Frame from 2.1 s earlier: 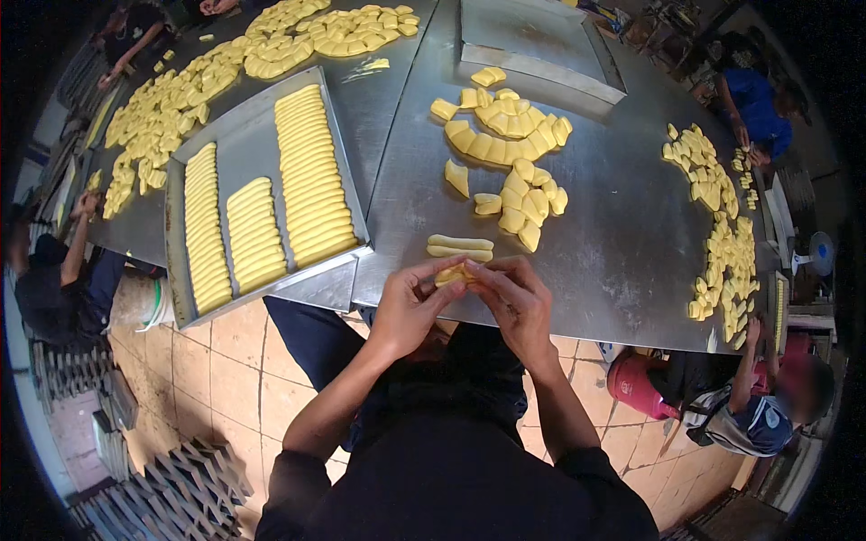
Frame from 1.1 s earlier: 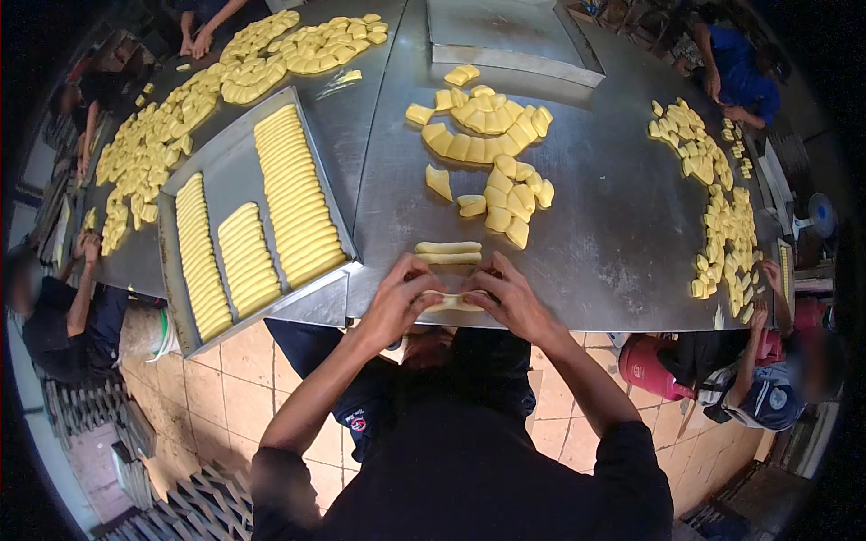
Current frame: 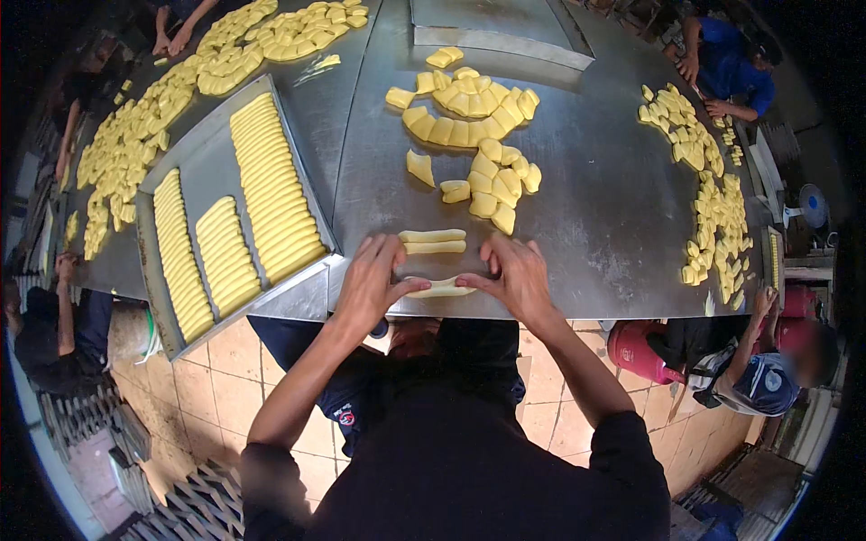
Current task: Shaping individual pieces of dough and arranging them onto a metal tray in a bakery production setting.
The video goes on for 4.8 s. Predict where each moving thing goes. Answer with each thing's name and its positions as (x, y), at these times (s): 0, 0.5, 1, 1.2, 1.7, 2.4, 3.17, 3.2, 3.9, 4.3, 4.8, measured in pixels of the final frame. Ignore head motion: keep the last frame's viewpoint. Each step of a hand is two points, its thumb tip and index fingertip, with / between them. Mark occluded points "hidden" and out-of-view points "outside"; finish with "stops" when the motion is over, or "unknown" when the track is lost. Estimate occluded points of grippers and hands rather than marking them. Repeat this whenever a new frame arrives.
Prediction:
pair of yellow dough strips: (433, 242) (433, 242) (433, 242) (433, 242) (433, 242) (433, 242) (443, 243) (443, 242) (246, 244) (208, 189) (217, 193)
yellow dough piece: (440, 288) (440, 289) (438, 287) (441, 285) (437, 279) (433, 274) (443, 258) (443, 257) (253, 264) (210, 200) (219, 202)
left hand: (424, 279)/(398, 262) (428, 275)/(407, 260) (440, 277)/(416, 266) (435, 276)/(404, 265) (429, 270)/(395, 258) (416, 285)/(419, 270) (428, 246)/(418, 225) (430, 243)/(420, 225) (257, 252)/(269, 227) (205, 200)/(204, 186) (210, 207)/(208, 194)
right hand: (471, 268)/(494, 262) (464, 273)/(483, 265) (450, 279)/(467, 267) (462, 269)/(485, 263) (456, 269)/(486, 262) (461, 280)/(453, 268) (470, 245)/(476, 229) (471, 240)/(477, 229) (328, 211)/(309, 198) (236, 180)/(229, 167) (253, 179)/(238, 166)

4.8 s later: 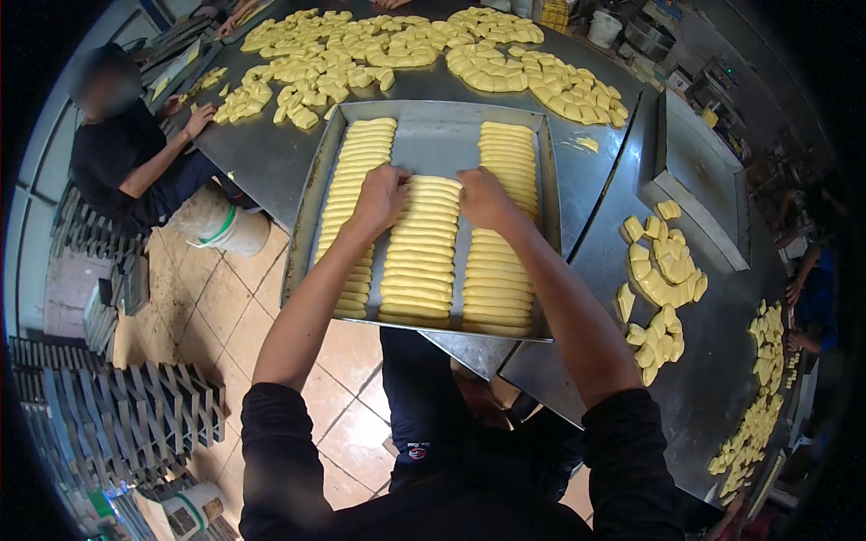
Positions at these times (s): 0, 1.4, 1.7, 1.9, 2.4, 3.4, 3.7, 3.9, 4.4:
pair of yellow dough strips: (433, 184) (461, 193) stops
yellow dough piece: (432, 195) (459, 202) stops
yellow dough piece: hidden (676, 350) (667, 392) (640, 402) (620, 402) (621, 402) (595, 400) stops
left hand: (405, 186)/(409, 171) (620, 316)/(634, 278) (607, 367)/(616, 349) (618, 392)/(623, 372) (602, 387)/(611, 376) (604, 386)/(608, 380) (576, 386)/(579, 377) (583, 386)/(582, 376) (580, 387)/(580, 361)
right hand: (463, 192)/(452, 168) (664, 342)/(673, 345) (659, 384)/(669, 372) (622, 401)/(633, 379) (614, 396)/(623, 382) (612, 399)/(614, 387) (591, 395)/(593, 389) (594, 398)/(598, 387) (600, 400)/(611, 398)

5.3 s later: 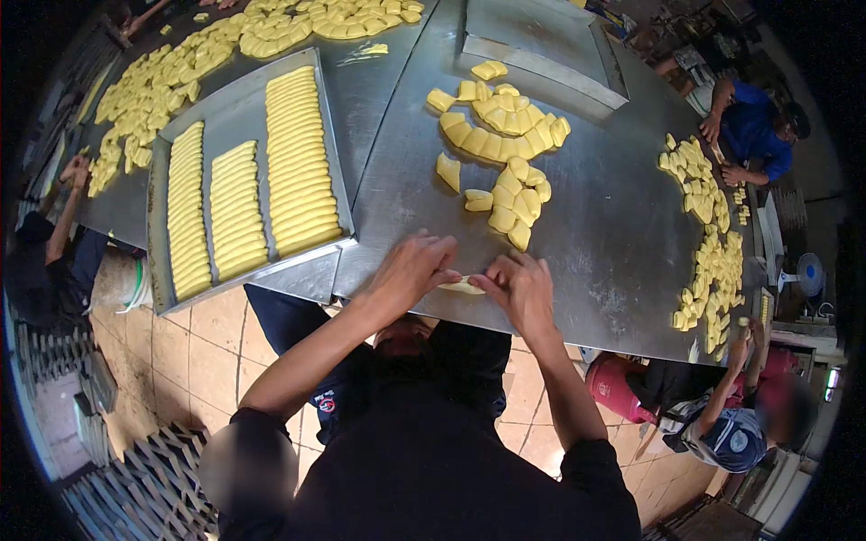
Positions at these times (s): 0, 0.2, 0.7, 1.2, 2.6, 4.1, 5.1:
yellow dough piece: (463, 285) (464, 283) (461, 282) (455, 277) (442, 233) stops
yellow dough piece: (478, 200) (478, 200) (478, 200) (478, 200) (478, 200) (453, 271) (446, 288)
left hand: (456, 278)/(445, 256) (455, 273)/(435, 253) (460, 267)/(433, 251) (453, 270)/(428, 245) (417, 245)/(429, 218) (440, 272)/(452, 257) (426, 284)/(429, 275)
right hand: (480, 278)/(498, 278) (480, 281)/(499, 280) (478, 270)/(503, 272) (464, 272)/(492, 271) (466, 246)/(453, 230) (470, 278)/(465, 259) (458, 288)/(457, 274)

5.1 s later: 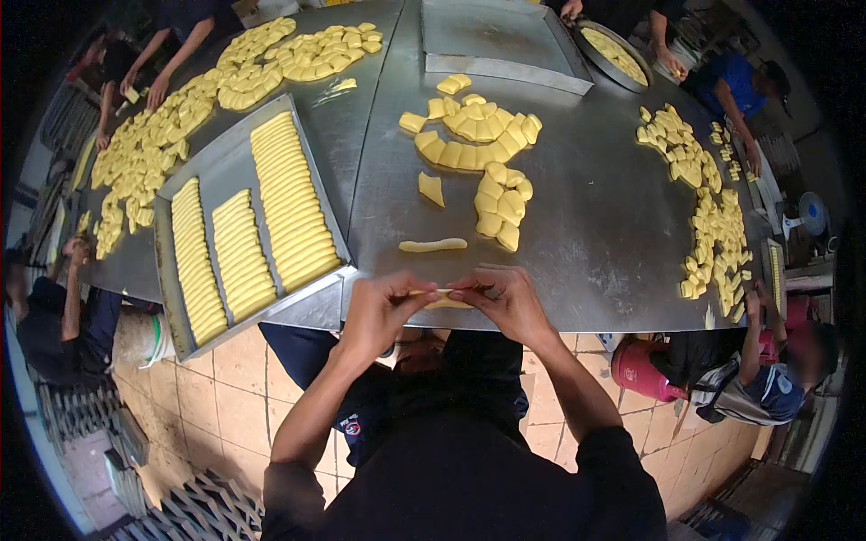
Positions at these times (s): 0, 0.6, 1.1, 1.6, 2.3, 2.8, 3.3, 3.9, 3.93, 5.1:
yellow dough piece: (444, 299) (441, 300) (446, 297) (446, 298) (446, 296) (446, 300) (444, 294) (444, 288) (444, 288) (432, 244)
left hand: (427, 298)/(428, 290) (431, 302)/(425, 289) (425, 300)/(407, 282) (432, 293)/(408, 276) (434, 300)/(412, 283) (437, 288)/(412, 274) (440, 288)/(407, 272) (428, 283)/(398, 271) (426, 281)/(399, 271) (408, 253)/(413, 229)
right hand: (457, 297)/(454, 284) (458, 299)/(455, 287) (471, 302)/(480, 292) (467, 293)/(484, 284) (467, 295)/(478, 286) (460, 290)/(480, 279) (452, 289)/(476, 279) (463, 278)/(491, 272) (464, 277)/(490, 271) (469, 247)/(453, 227)

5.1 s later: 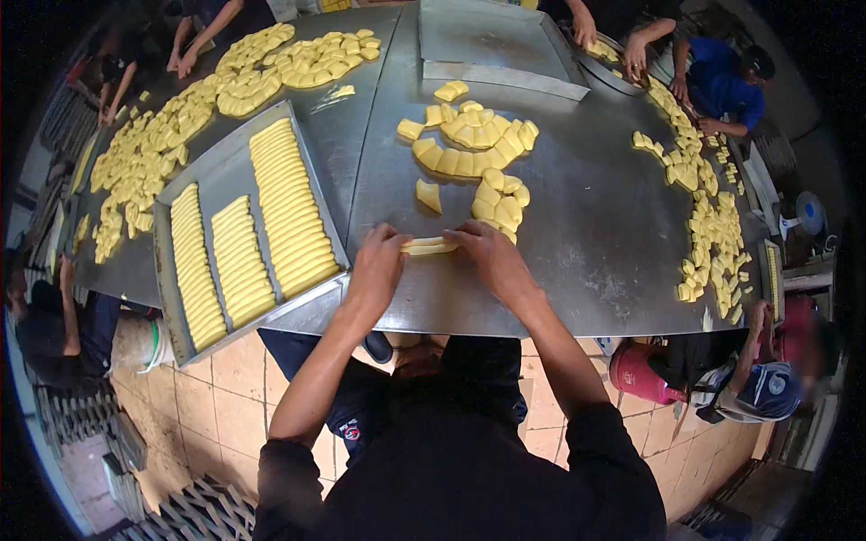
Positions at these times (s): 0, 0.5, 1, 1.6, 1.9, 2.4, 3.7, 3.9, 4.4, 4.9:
yellow dough piece: (507, 235) (506, 241) (469, 293) (449, 292) (442, 288) (440, 287) (441, 303) (447, 306) stops
left hand: (405, 259)/(410, 235) (465, 286)/(468, 249) (452, 298)/(454, 281) (448, 291)/(454, 269) (430, 285)/(441, 267) (440, 299)/(447, 274) (427, 299)/(423, 292) (433, 300)/(412, 287) stops
right hand: (466, 252)/(449, 233) (503, 248)/(510, 226) (476, 303)/(471, 283) (447, 305)/(446, 275) (460, 296)/(454, 274) (458, 295)/(455, 267) (453, 302)/(452, 291) (447, 296)/(464, 282) (470, 304)/(473, 297) (468, 306)/(479, 299)

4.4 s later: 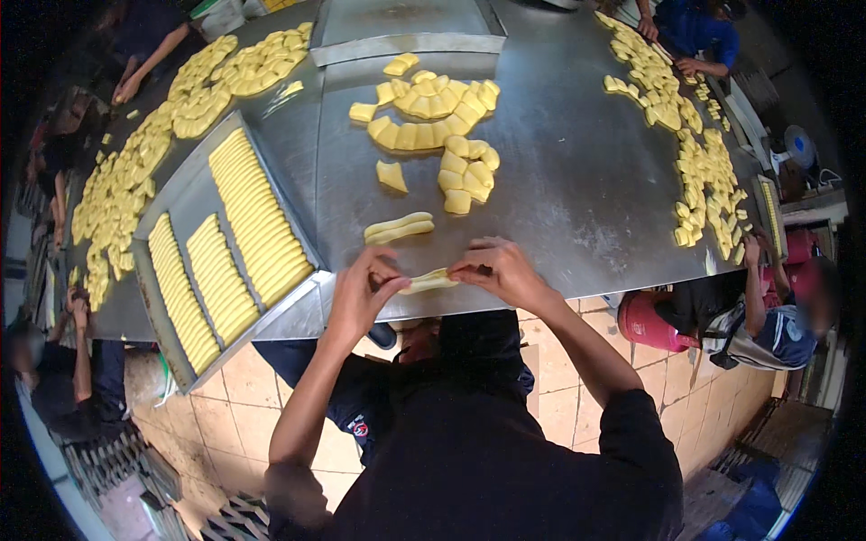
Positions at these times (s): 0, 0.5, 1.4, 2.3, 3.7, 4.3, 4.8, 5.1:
yellow dough piece: (398, 223) (398, 223) (398, 223) (398, 223) (393, 228) (396, 235) (215, 229) (200, 202)
yellow dough piece: (401, 233) (401, 233) (401, 233) (401, 233) (393, 237) (395, 246) (214, 240) (201, 210)
yellow dough piece: (429, 281) (430, 282) (429, 279) (424, 272) (399, 246) (407, 251) (231, 245) (209, 213)
left hand: (409, 280)/(393, 262) (412, 283)/(391, 268) (420, 270)/(393, 263) (409, 263)/(379, 265) (381, 255)/(368, 222) (401, 244)/(393, 225) (205, 258)/(207, 239) (194, 220)/(192, 207)
right hand: (454, 282)/(457, 273) (452, 284)/(463, 274) (444, 260)/(463, 251) (431, 257)/(460, 247) (431, 238)/(421, 211) (402, 234)/(396, 221) (244, 215)/(238, 202) (216, 199)/(210, 187)

